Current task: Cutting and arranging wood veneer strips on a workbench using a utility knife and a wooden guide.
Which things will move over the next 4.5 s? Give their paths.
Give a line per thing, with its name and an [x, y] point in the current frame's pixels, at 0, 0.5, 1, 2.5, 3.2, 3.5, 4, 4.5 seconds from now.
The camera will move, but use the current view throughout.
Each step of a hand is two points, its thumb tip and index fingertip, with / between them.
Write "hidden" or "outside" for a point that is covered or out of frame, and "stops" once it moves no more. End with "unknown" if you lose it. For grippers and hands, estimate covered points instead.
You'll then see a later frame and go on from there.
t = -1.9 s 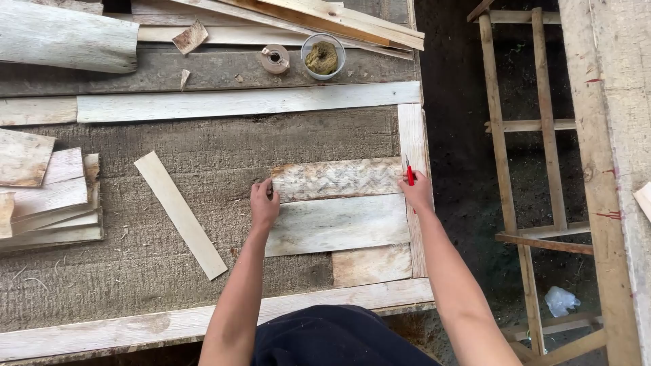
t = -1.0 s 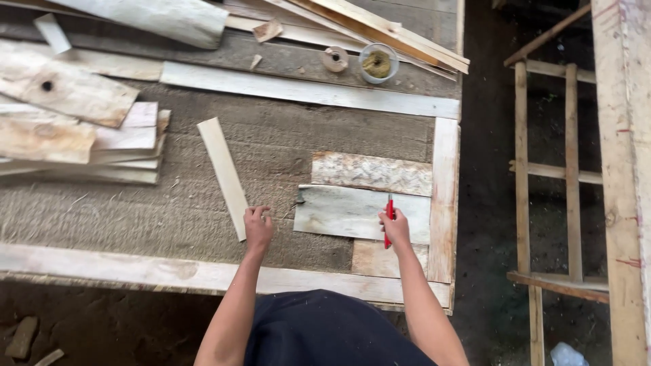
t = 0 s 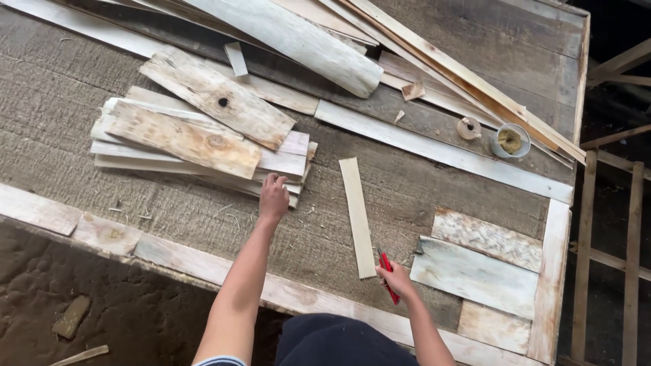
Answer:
red utility knife: [388, 273] [379, 260] [368, 248] [369, 256] [368, 259] [368, 259] [365, 261] [353, 249]
long pinkish veneer sheet: [270, 159] [270, 159] [221, 140] [216, 165] [209, 194] stops
orange-brown knotted veneer sheet: [183, 139] [183, 139] [183, 139] [183, 139] [169, 126] [171, 117] stops
left hand: [283, 189]/[286, 181] [264, 149]/[279, 133] [251, 159]/[270, 145] [298, 167]/[301, 167] [232, 140]/[218, 139] [217, 153]/[200, 152] [255, 181]/[249, 169] [268, 201]/[269, 191]
right hand: [374, 269]/[377, 270] [369, 253]/[370, 253] [358, 245]/[359, 245] [358, 252]/[359, 250] [358, 255]/[360, 253] [358, 254]/[359, 254] [355, 259]/[359, 257] [335, 250]/[341, 247]

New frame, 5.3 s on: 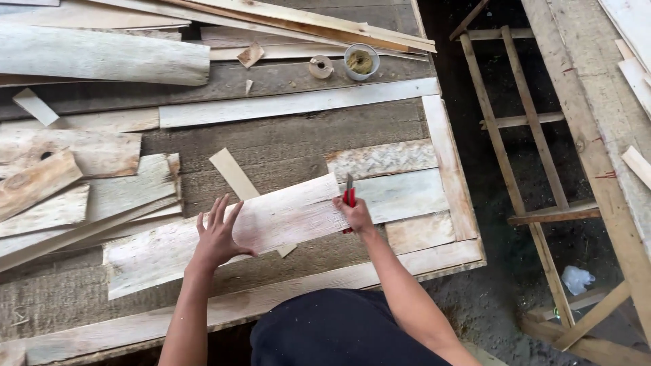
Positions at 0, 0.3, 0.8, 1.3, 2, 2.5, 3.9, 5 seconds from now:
red utility knife: [349, 199] [394, 183] [426, 138] [433, 115] [437, 117] [437, 117] [361, 199] [285, 221]
narrow pale wooden guide strip: [244, 189] [244, 189] [244, 189] [244, 189] [244, 189] [244, 189] [244, 189] [255, 197]
long pinkish veneer sheet: [226, 235] [278, 218] [319, 147] [332, 124] [339, 126] [339, 125] [244, 251] [147, 279]
left hand: [257, 256]/[243, 202] [299, 252]/[293, 195] [334, 172]/[328, 127] [348, 146]/[341, 107] [352, 147]/[347, 108] [353, 147]/[346, 111] [266, 279]/[255, 227] [167, 304]/[153, 253]
right hand: [332, 199]/[337, 206] [384, 178]/[385, 185] [412, 135]/[414, 141] [424, 122]/[422, 119] [429, 125]/[427, 121] [428, 124]/[426, 122] [344, 199]/[349, 203] [268, 242]/[284, 225]

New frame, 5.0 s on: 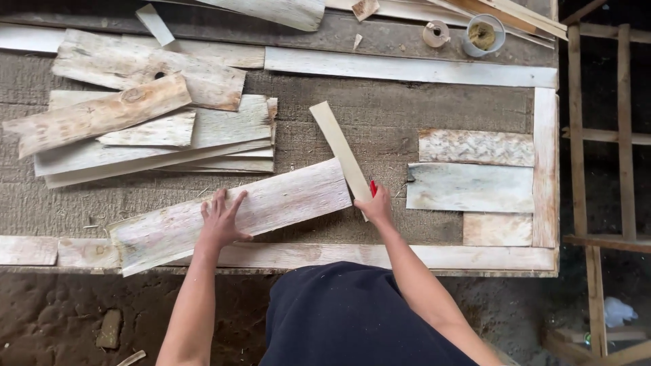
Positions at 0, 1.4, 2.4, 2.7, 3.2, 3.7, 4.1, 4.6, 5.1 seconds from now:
red utility knife: [373, 190] [362, 205] stops
narrow pale wooden guide strip: [344, 160] [338, 175] stops
long pinkish veneer sheet: [233, 216] [278, 197] stops
left hand: [252, 243]/[246, 192] [338, 199]/[332, 169] [347, 201]/[340, 168] stops
right hand: [353, 206]/[369, 193] [349, 218]/[362, 211] stops

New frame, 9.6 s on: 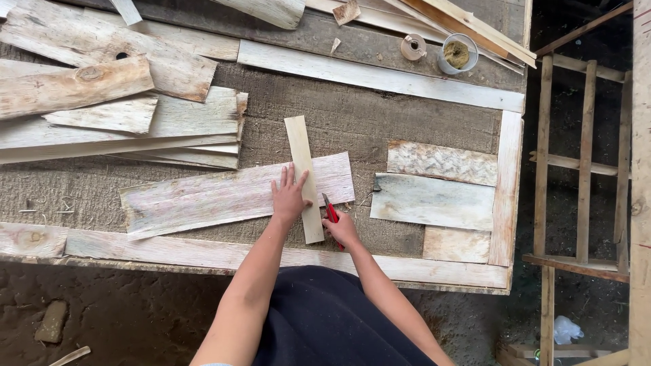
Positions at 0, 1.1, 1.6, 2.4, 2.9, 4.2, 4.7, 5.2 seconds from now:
red utility knife: [332, 215] [317, 172] [316, 180] [327, 209] [319, 172] [324, 218] [330, 206] [321, 171]
right hand: [322, 220]/[324, 217] [317, 182]/[319, 181] [309, 197]/[319, 191] [325, 223]/[328, 223] [319, 182]/[323, 181] [325, 233]/[327, 229] [330, 215]/[335, 213] [321, 183]/[323, 187]

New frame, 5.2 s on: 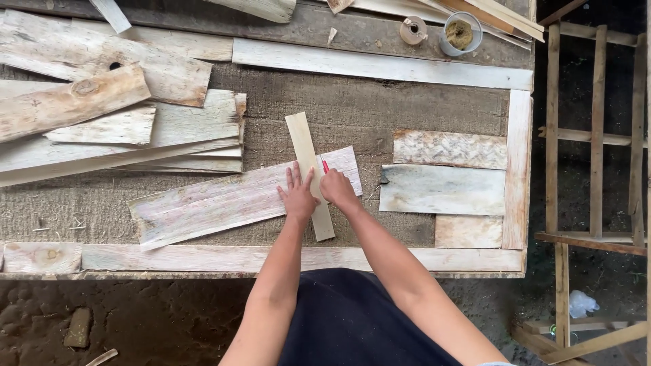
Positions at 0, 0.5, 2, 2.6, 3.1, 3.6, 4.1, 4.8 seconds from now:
red utility knife: [325, 168] [321, 165] [337, 226] [337, 233] [325, 228] [331, 230] [347, 221] [367, 197]
narrow pale wooden guide strip: [310, 176] [311, 175] [310, 176] [316, 181] [229, 99] [169, 106] stops
long pinkish veneer sheet: [247, 198] [247, 198] [247, 198] [247, 198] [247, 198] [243, 198] [244, 201] [235, 209]
left hand: [318, 202]/[313, 169] [318, 201]/[313, 168] [319, 202]/[303, 190] [318, 219]/[305, 214] [212, 152]/[212, 138] [278, 201]/[274, 169] [281, 189]/[277, 176] [267, 180]/[260, 192]
right hand: [327, 179]/[329, 184] [321, 177]/[323, 182] [325, 235]/[332, 237] [325, 231]/[326, 236] [321, 222]/[318, 221] [321, 234]/[323, 227] [335, 225]/[335, 224] [350, 187]/[351, 190]

